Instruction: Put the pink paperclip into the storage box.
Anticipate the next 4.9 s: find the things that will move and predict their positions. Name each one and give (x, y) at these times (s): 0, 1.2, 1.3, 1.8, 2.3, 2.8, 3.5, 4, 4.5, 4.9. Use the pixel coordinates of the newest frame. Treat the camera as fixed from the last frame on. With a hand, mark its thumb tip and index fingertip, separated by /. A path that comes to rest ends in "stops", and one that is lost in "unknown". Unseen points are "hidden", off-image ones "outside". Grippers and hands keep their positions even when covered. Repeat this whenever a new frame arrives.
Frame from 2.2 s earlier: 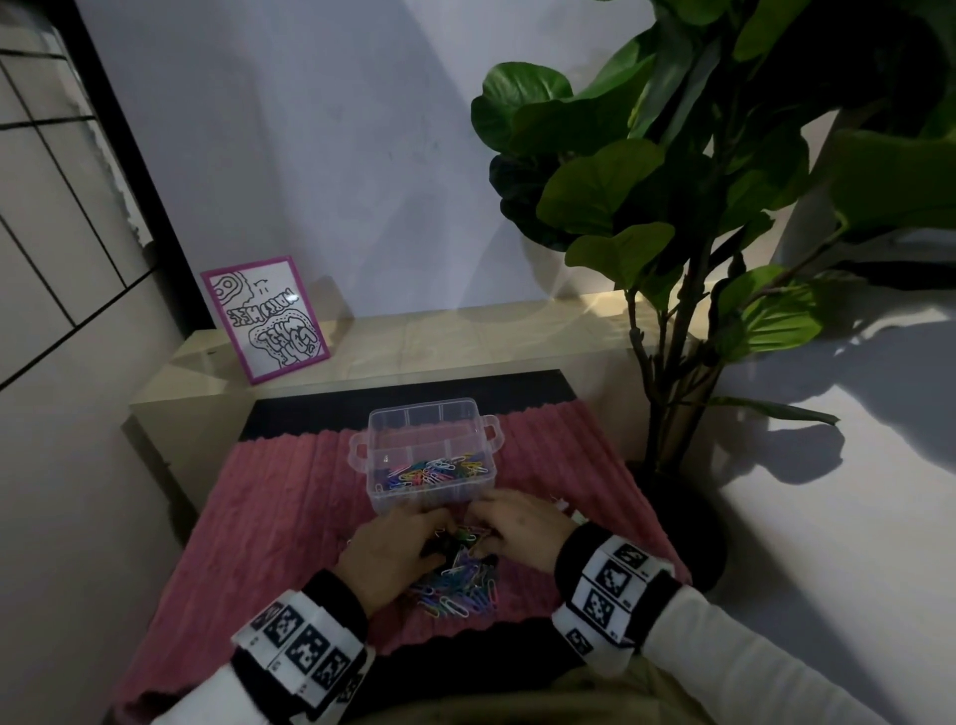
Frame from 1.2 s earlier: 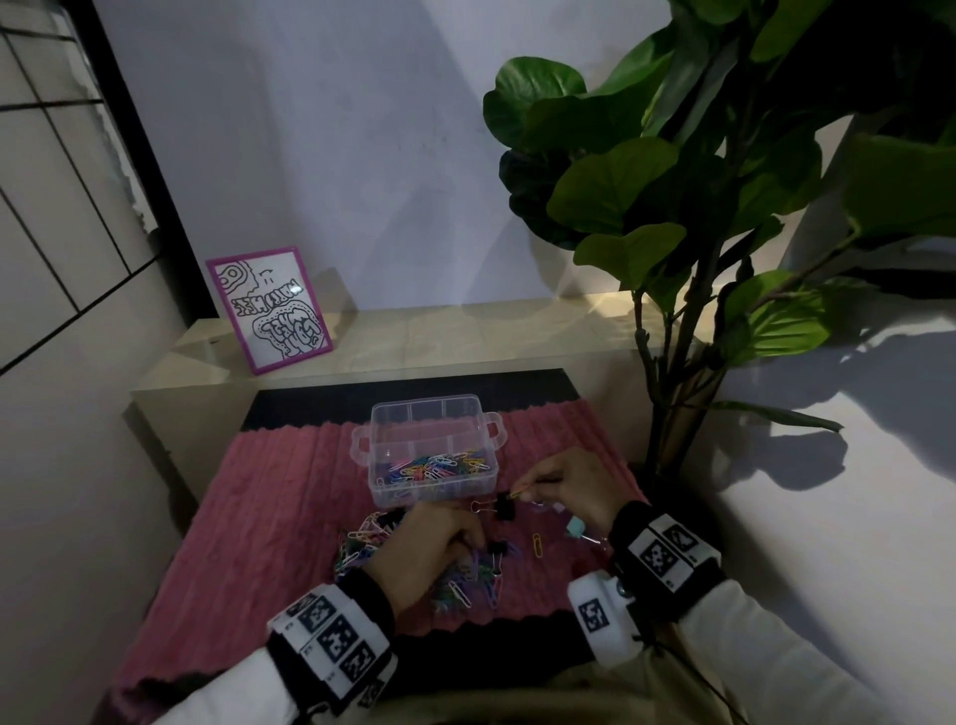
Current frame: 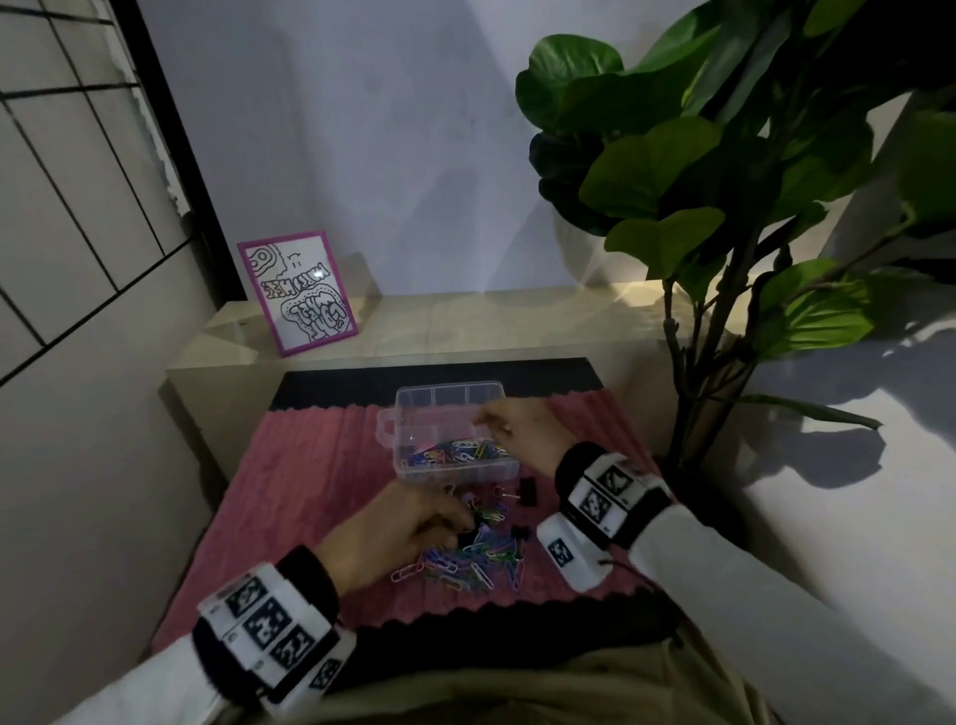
yellow paperclip: hidden hidden hidden hidden (441, 497) (414, 484) hidden hidden hidden hidden
left hand: (457, 534)/(477, 520) (470, 579)/(491, 528) (456, 565)/(491, 527) (482, 537)/(490, 531) (439, 507)/(448, 512) (416, 494)/(420, 501) (449, 429)/(457, 436) (440, 437)/(448, 430) (463, 558)/(484, 544) (491, 553)/(500, 543)
right hand: (497, 424)/(476, 421) (501, 565)/(493, 527) (505, 562)/(493, 526) (526, 514)/(522, 502) (535, 497)/(526, 489) (482, 426)/(467, 422) (521, 487)/(505, 491) (508, 519)/(497, 521) (504, 541)/(492, 533) (533, 492)/(537, 489)

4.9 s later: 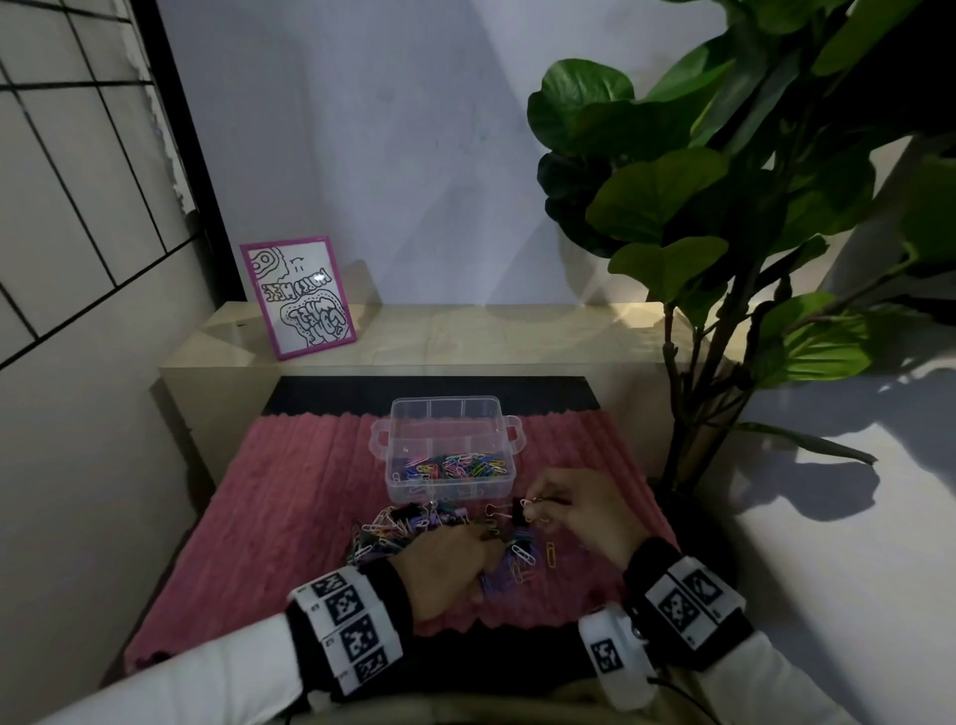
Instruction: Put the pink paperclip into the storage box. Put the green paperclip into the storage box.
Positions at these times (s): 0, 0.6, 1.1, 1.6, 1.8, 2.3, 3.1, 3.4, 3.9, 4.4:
yellow and white paperclips: (527, 504) (542, 510) (538, 489) (485, 414) hidden hidden hidden hidden hidden hidden
green and white paperclips: hidden hidden hidden hidden hidden hidden (498, 526) (487, 481) (501, 477) (440, 438)
left hand: (480, 574)/(490, 564) (449, 500)/(452, 502) (444, 502)/(446, 501) (430, 428)/(437, 426) (421, 436)/(443, 427) (433, 487)/(438, 490) (483, 532)/(487, 517) (480, 490)/(483, 479) (492, 487)/(500, 482) (428, 439)/(441, 428)
right hand: (525, 512)/(530, 510) (536, 502)/(524, 498) (534, 500)/(535, 491) (485, 430)/(485, 423) (492, 435)/(480, 429) (569, 498)/(566, 500) (510, 529)/(505, 519) (520, 512)/(520, 506) (524, 510)/(519, 510) (514, 473)/(507, 472)

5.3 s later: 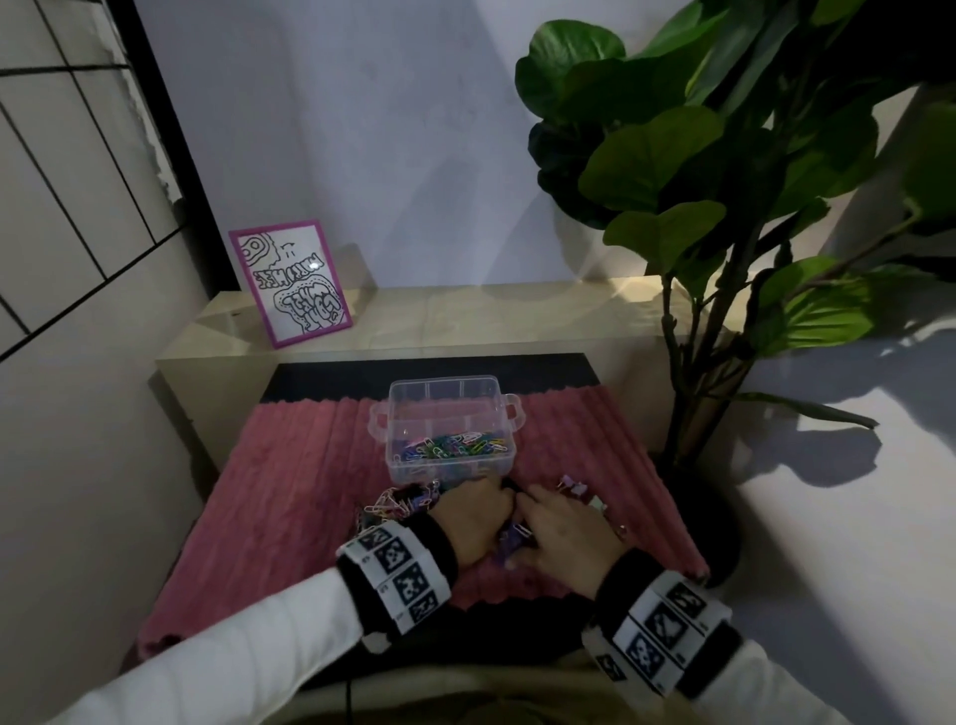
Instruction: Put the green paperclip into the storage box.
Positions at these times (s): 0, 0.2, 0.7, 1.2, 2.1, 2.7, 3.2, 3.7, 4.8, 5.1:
small bunch of colored paperclips: hidden hidden hidden (541, 510) (538, 514) (566, 485) (486, 413) hidden hidden hidden
left hand: (500, 520)/(503, 502) (492, 527)/(498, 516) (477, 481)/(481, 472) (442, 423)/(442, 416) (510, 544)/(504, 514) (496, 514)/(508, 503) (470, 493)/(488, 492) (497, 498)/(495, 504) (446, 396)/(455, 393) (435, 405)/(443, 411)
right hand: (505, 559)/(516, 512) (512, 546)/(513, 519) (540, 538)/(538, 529) (519, 465)/(521, 457) (548, 524)/(522, 487) (567, 494)/(565, 489) (489, 421)/(481, 409) (548, 501)/(539, 497) (543, 537)/(536, 506) (564, 501)/(544, 496)

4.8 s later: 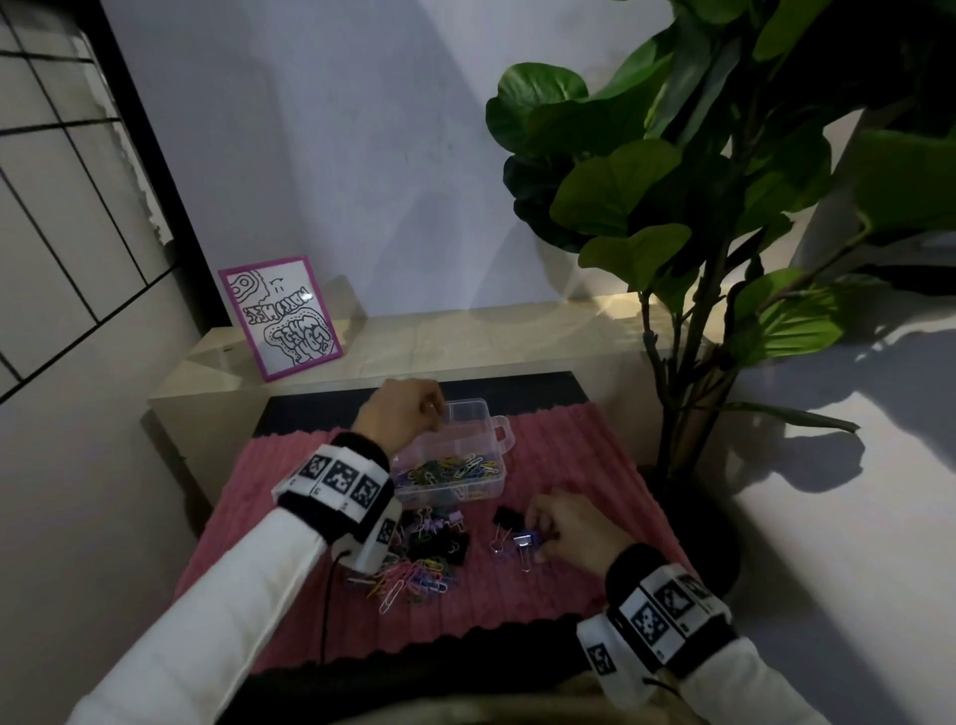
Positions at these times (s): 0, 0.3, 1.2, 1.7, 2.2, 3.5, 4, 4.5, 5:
left hand: (434, 422)/(442, 419) (424, 431)/(432, 436) (412, 584)/(432, 575) (434, 592)/(446, 586) (404, 513)/(409, 513) (393, 487)/(412, 482) (338, 573)/(349, 576) (405, 600)/(398, 559) (398, 590)/(403, 577)
right hand: (537, 559)/(529, 528) (556, 521)/(535, 517) (526, 509)/(521, 506) (504, 547)/(494, 552) (505, 482)/(502, 479) (449, 560)/(442, 558) (480, 471)/(482, 464) (465, 440)/(451, 441) (444, 564)/(435, 555)

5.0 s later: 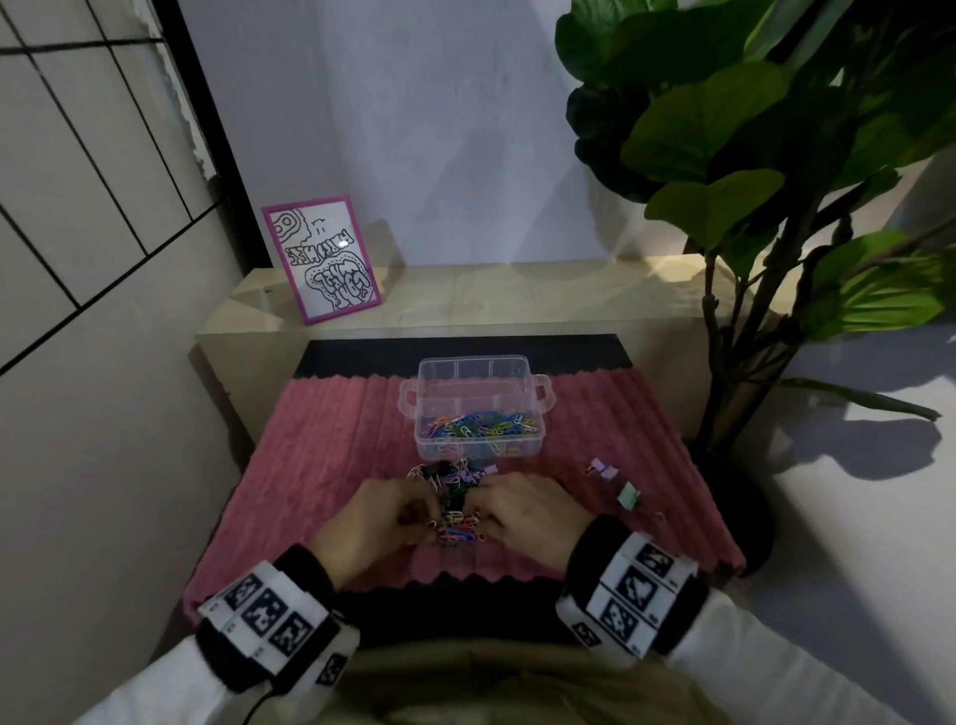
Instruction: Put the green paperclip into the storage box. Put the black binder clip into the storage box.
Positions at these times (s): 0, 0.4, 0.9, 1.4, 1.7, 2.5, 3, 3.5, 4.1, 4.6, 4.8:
black binder clip: hidden hidden hidden (436, 470) (436, 470) (448, 474) (397, 435) (494, 447) hidden hidden hidden
black binder clip: hidden hidden (499, 500) (499, 500) (499, 500) (499, 500) (508, 485) (559, 469) hidden hidden hidden
left hand: (434, 536)/(439, 525) (413, 463)/(422, 450) (441, 400)/(451, 399) (399, 497)/(419, 492) (422, 502)/(436, 494) (462, 492)/(457, 447) (406, 457)/(403, 422) (496, 470)/(513, 415) (417, 480)/(425, 472) (444, 548)/(457, 481) (453, 517)/(460, 499)
right hand: (480, 516)/(471, 506) (493, 512)/(481, 513) (532, 467)/(522, 462) (476, 469)/(467, 454) (483, 507)/(475, 471) (457, 475)/(442, 454) (505, 500)/(485, 461) (554, 469)/(542, 463) (548, 471)/(522, 462) (518, 488)/(507, 480) (522, 490)/(507, 485)

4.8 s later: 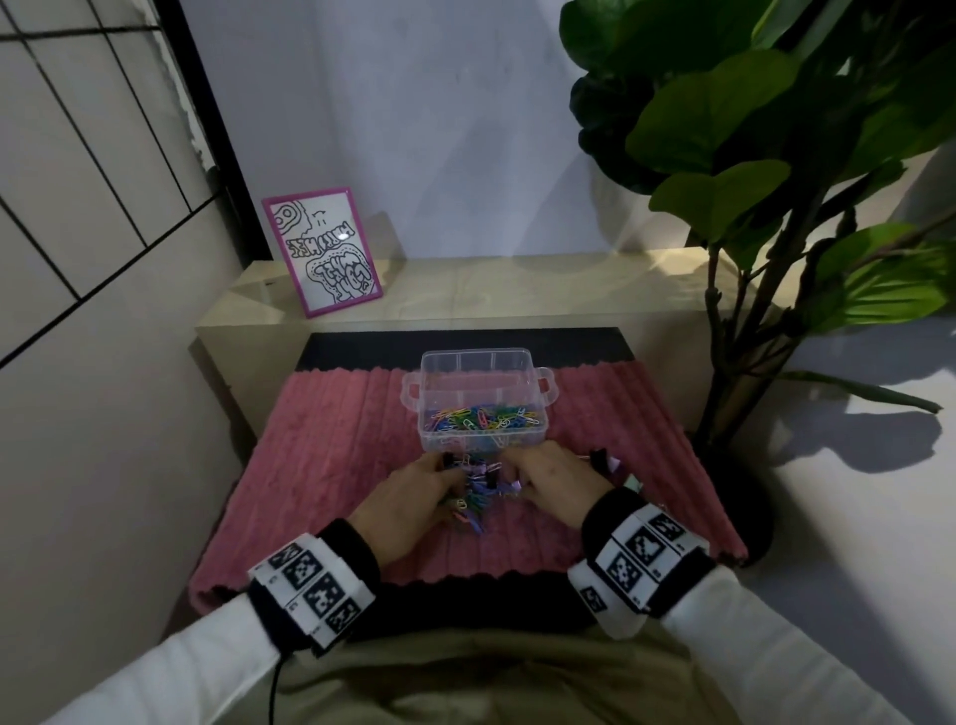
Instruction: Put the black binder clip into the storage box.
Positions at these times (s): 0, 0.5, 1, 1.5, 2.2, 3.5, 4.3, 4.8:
pink and white paperclips: hidden hidden (426, 472) (456, 390) hidden hidden hidden hidden
left hand: (456, 509)/(463, 491) (429, 499)/(439, 442) (438, 496)/(448, 459) (466, 406)/(474, 395) (418, 498)/(430, 497) (454, 406)/(456, 398) (426, 498)/(438, 491) (455, 514)/(462, 492)
right hand: (524, 482)/(510, 477) (469, 522)/(470, 491) (512, 485)/(509, 473) (525, 483)/(524, 474) (494, 410)/(476, 400) (509, 477)/(516, 465) (501, 456)/(499, 452) (505, 506)/(499, 497)

